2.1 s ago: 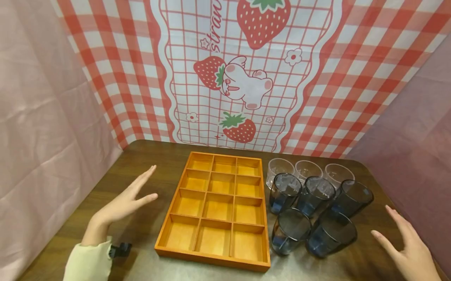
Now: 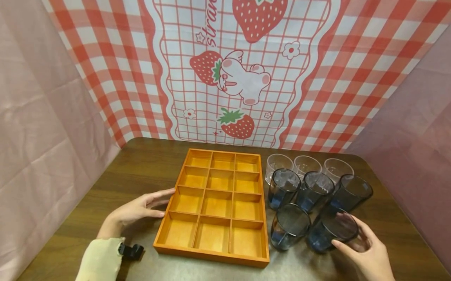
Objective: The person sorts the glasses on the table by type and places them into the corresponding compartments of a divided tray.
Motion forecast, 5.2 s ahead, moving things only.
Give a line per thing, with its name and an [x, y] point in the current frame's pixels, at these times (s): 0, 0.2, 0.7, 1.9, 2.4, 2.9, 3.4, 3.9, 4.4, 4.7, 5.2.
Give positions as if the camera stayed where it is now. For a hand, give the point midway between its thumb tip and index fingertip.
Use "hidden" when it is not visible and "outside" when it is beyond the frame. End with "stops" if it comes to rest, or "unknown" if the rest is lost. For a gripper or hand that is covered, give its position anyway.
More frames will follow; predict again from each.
dark blue-gray glass: [332, 231] [335, 233] [341, 248] [309, 240] [267, 226] [228, 202] [208, 185] [195, 169] [194, 162] [195, 163] [197, 166]
right hand: [342, 225] [344, 228] [350, 243] [320, 232] [276, 220] [235, 196] [216, 176] [203, 161] [200, 155] [201, 156] [203, 160]

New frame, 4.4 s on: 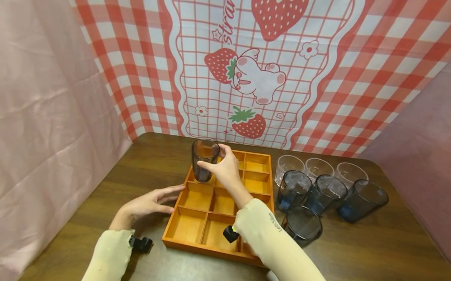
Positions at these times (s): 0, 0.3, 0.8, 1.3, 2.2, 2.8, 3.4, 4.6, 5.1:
right hand: [212, 153] [212, 154] [214, 158] [213, 161] [214, 158] [221, 166] [263, 193] [312, 222] [308, 222]

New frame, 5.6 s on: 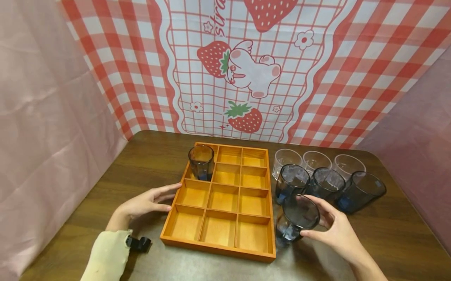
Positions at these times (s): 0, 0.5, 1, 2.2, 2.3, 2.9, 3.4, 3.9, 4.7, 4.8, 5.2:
dark blue-gray glass: [297, 218] [290, 201] [262, 185] [230, 161] [230, 162] stops
right hand: [304, 212] [296, 193] [270, 175] [237, 152] [237, 153] [237, 156] [236, 159] [236, 159] [243, 156] [245, 155] [257, 158]

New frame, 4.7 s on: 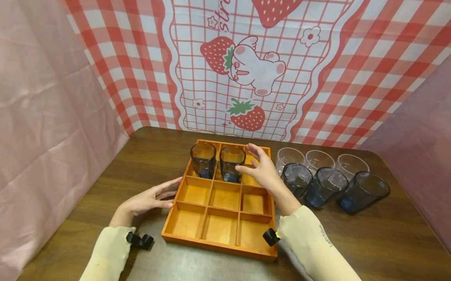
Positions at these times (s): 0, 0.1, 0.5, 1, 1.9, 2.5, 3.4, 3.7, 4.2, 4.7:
dark blue-gray glass: [364, 193] [364, 193] [364, 193] [364, 193] [364, 193] [364, 193] [364, 192] [364, 192] [364, 194] [369, 205]
right hand: [246, 154] [248, 154] [260, 157] [286, 164] [363, 180] [390, 188] [379, 188] [376, 187] [376, 189] [384, 201]

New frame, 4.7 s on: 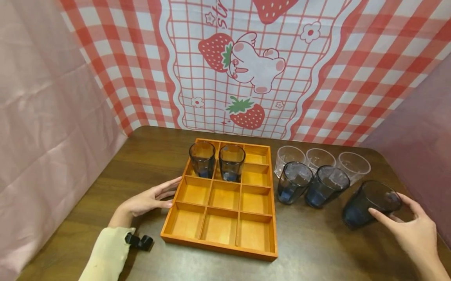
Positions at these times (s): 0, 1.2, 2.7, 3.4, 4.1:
dark blue-gray glass: [371, 205] [300, 193] [261, 161] [258, 164] [257, 166]
right hand: [386, 199] [313, 187] [268, 156] [265, 160] [265, 163]

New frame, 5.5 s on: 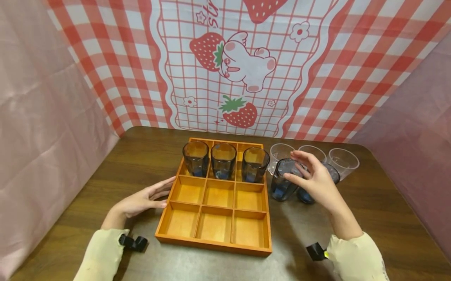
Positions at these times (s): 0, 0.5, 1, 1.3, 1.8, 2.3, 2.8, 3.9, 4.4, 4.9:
dark blue-gray glass: [319, 183] [319, 183] [319, 183] [319, 183] [319, 182] [320, 184] [323, 192] [231, 179] [202, 173] [189, 175]
right hand: [291, 163] [333, 164] [335, 178] [332, 180] [327, 180] [329, 181] [335, 192] [241, 174] [210, 167] [198, 168]

